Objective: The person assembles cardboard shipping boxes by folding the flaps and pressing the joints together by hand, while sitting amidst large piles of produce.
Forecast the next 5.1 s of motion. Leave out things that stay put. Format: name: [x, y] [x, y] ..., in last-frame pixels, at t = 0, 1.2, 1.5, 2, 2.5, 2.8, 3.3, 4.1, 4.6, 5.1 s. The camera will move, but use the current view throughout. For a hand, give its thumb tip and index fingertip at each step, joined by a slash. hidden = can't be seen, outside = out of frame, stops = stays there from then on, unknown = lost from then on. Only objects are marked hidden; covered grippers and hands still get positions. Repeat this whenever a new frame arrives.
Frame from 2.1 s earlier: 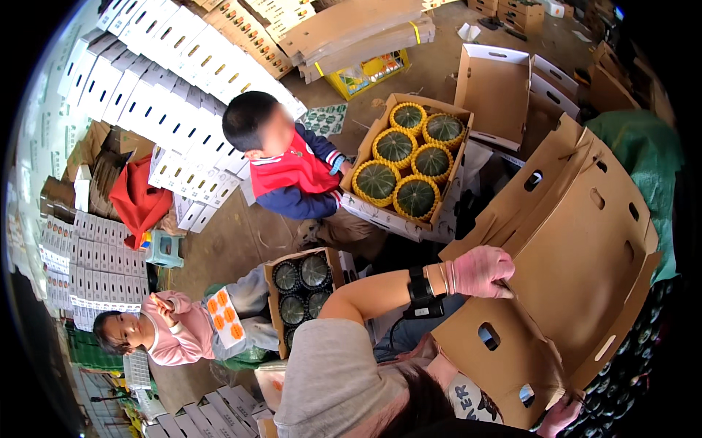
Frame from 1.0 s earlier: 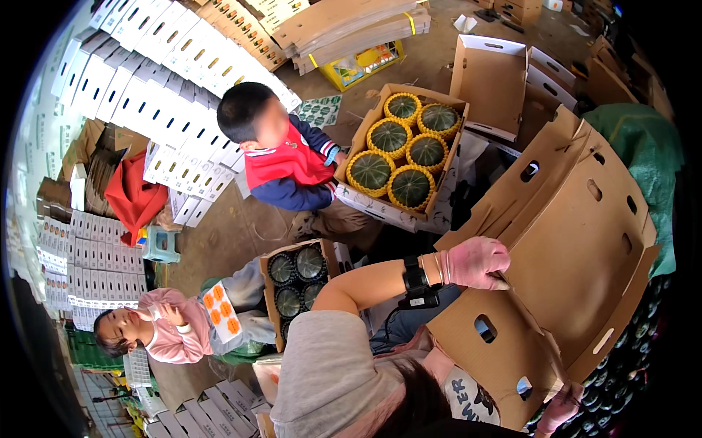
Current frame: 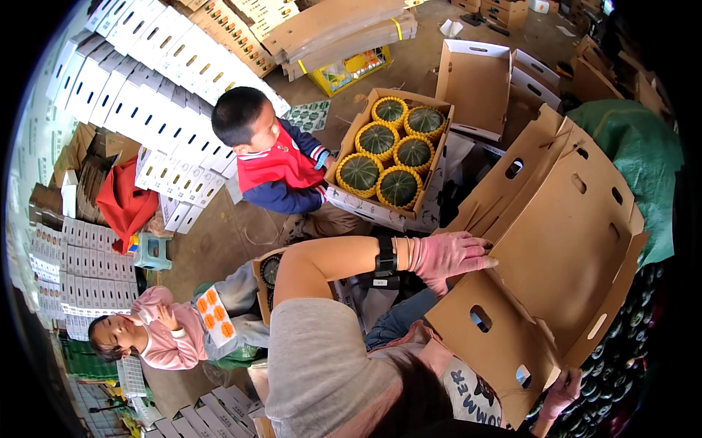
brown cardboard box: [554, 268] [548, 272] [549, 269] [545, 256] [553, 266] [554, 270] [551, 277] [536, 282] [526, 274] [529, 275]
left hand: [447, 300]/[495, 260] [474, 291]/[471, 283] [478, 285]/[485, 261] [476, 287]/[483, 272] [482, 300]/[488, 274] [472, 330]/[507, 295] [449, 327]/[460, 324] [532, 215]/[521, 194] [524, 218]/[521, 199] unknown
right hand: [569, 369]/[567, 374] [541, 387]/[544, 378] [546, 382]/[559, 369] [508, 364]/[550, 339] [506, 367]/[544, 336] [519, 366]/[543, 342] [500, 389]/[503, 366] [602, 323]/[609, 301] [608, 322]/[609, 305] [605, 320]/[616, 301]

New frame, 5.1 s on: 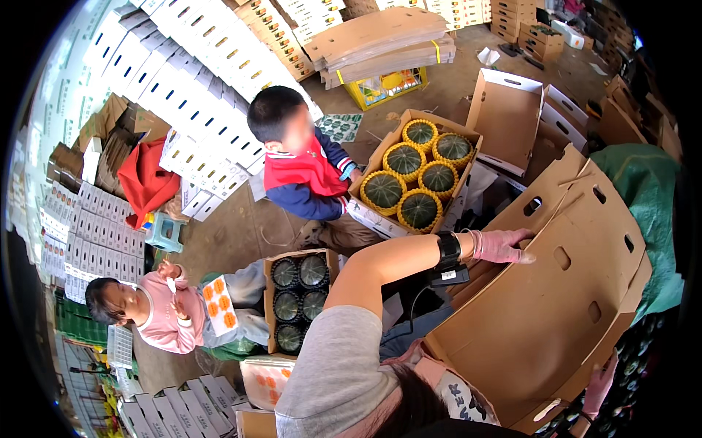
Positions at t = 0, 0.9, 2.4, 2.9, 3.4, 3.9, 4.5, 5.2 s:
brown cardboard box: [532, 312] [529, 320] [487, 376] outside outside outside stops
brown cardboard box: [543, 192] [543, 192] [543, 192] [543, 192] [543, 192] [559, 284] [557, 290] [549, 336]
right hand: [600, 365]/[613, 347] [596, 371]/[604, 353] [561, 361]/[572, 352] outside [540, 431]/[555, 433] [570, 373]/[583, 382] [575, 373]/[597, 372] [611, 402]/[616, 396]

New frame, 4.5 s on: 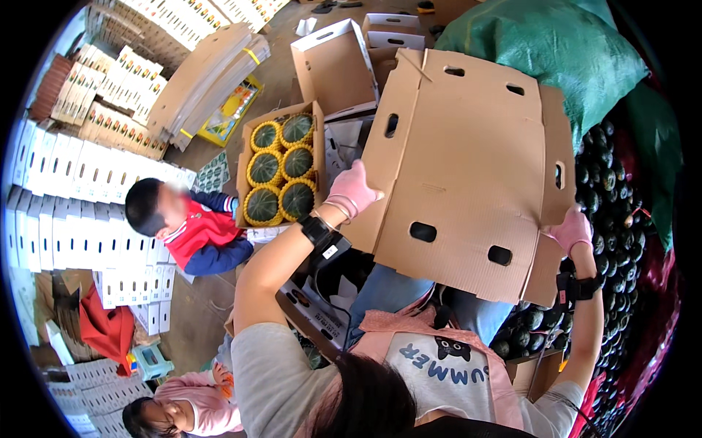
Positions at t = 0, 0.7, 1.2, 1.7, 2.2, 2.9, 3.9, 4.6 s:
brown cardboard box: [466, 177] [419, 345] [482, 223] [483, 228] [486, 226] [476, 223] [489, 248] [512, 314]
left hand: [379, 189]/[361, 169] [361, 139]/[360, 146] [385, 264]/[379, 252] [399, 294]/[424, 268] [395, 291]/[419, 270] [397, 293]/[419, 271] [391, 325]/[409, 319] [438, 183]/[430, 166]
right hand: [550, 228]/[573, 212] [609, 227]/[609, 218] [521, 323]/[525, 323] [474, 325]/[477, 292] [513, 304]/[512, 297] [570, 222]/[576, 210] [466, 367]/[459, 339] [568, 266]/[579, 238]

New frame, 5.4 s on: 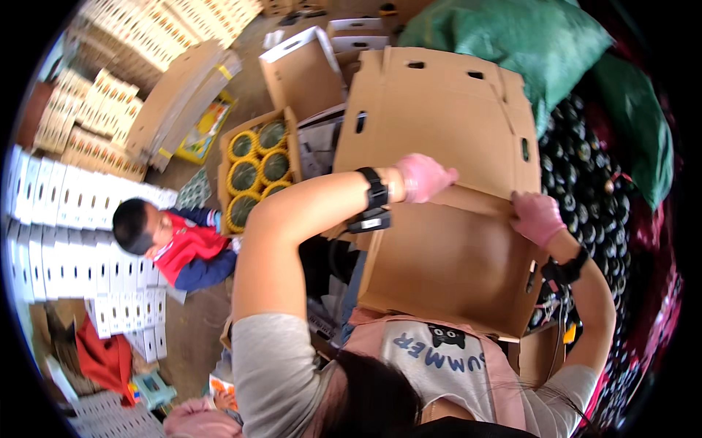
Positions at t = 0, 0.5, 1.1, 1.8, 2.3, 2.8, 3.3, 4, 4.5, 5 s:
brown cardboard box: [450, 263] [529, 282] [565, 330] stops
brown cardboard box: [444, 120] [444, 120] [438, 162] [445, 156] [443, 195] [450, 190] [443, 216] outside [453, 208] [446, 226]
left hand: [426, 196]/[442, 178] [439, 176]/[446, 137] [341, 168]/[335, 159] [364, 187]/[375, 163] [338, 246]/[345, 237] [384, 243]/[374, 209] [372, 291]/[383, 286] [280, 120]/[293, 108] [369, 146]/[362, 139] [363, 165]/[370, 162]
right hand: [516, 219]/[520, 205] [537, 230]/[543, 218] [536, 264]/[550, 261] [516, 209]/[512, 185] [531, 277]/[532, 270] [499, 272]/[529, 238] [461, 317]/[451, 299] [558, 17]/outside [527, 168]/[545, 154] [522, 208]/[521, 203]

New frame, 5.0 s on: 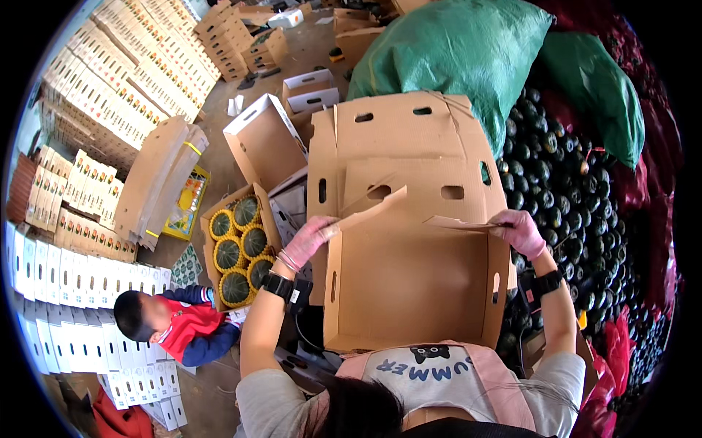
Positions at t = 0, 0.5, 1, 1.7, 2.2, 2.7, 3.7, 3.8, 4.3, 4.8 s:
brown cardboard box: [417, 274] [410, 275] [410, 272] [445, 274] [476, 292] [477, 309] [585, 322] stops
brown cardboard box: [400, 131] [400, 131] [400, 131] [400, 131] [400, 131] [400, 131] [400, 131] [411, 203] [406, 204] [414, 207]
left hand: [331, 230]/[338, 224] [357, 218]/[342, 200] [340, 198]/[336, 198] [312, 205]/[323, 202] [362, 244]/[367, 231] [370, 226]/[372, 202] [320, 253]/[312, 232] [320, 232]/[314, 221] [333, 237]/[314, 213] [312, 224]/[303, 216]
right hand: [493, 232]/[491, 228] [480, 229]/[478, 224] [481, 228]/[479, 225] [476, 229]/[474, 224] [526, 246]/[502, 220] [455, 219]/[452, 219] [502, 234]/[522, 223] [480, 213]/[496, 208] [478, 219]/[503, 189] [505, 212]/[504, 193]

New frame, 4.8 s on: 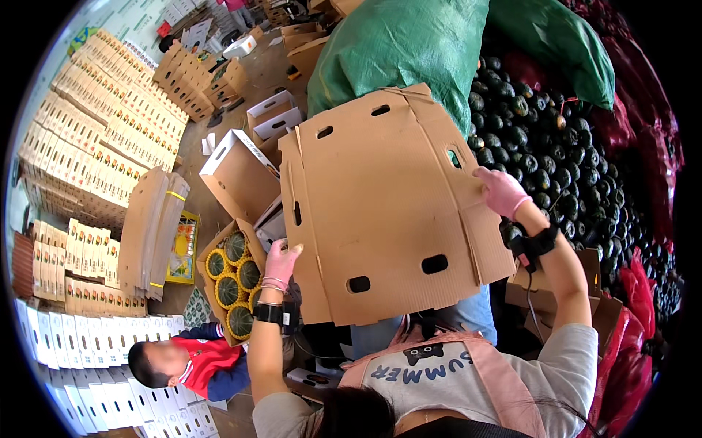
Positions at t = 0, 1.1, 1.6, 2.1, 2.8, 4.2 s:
brown cardboard box: [389, 208] [308, 58] [384, 243] [384, 251] [393, 264] [400, 251]
left hand: [298, 246]/[289, 240] [155, 203]/[156, 181] [277, 258]/[276, 268] [337, 330]/[334, 323] [375, 361]/[384, 347] [322, 243]/[316, 226]
right hand: [483, 190]/[478, 172] [530, 47]/[522, 25] [506, 174]/[506, 176] [481, 297]/[492, 263] [458, 342]/[447, 326] [451, 123]/[445, 91]

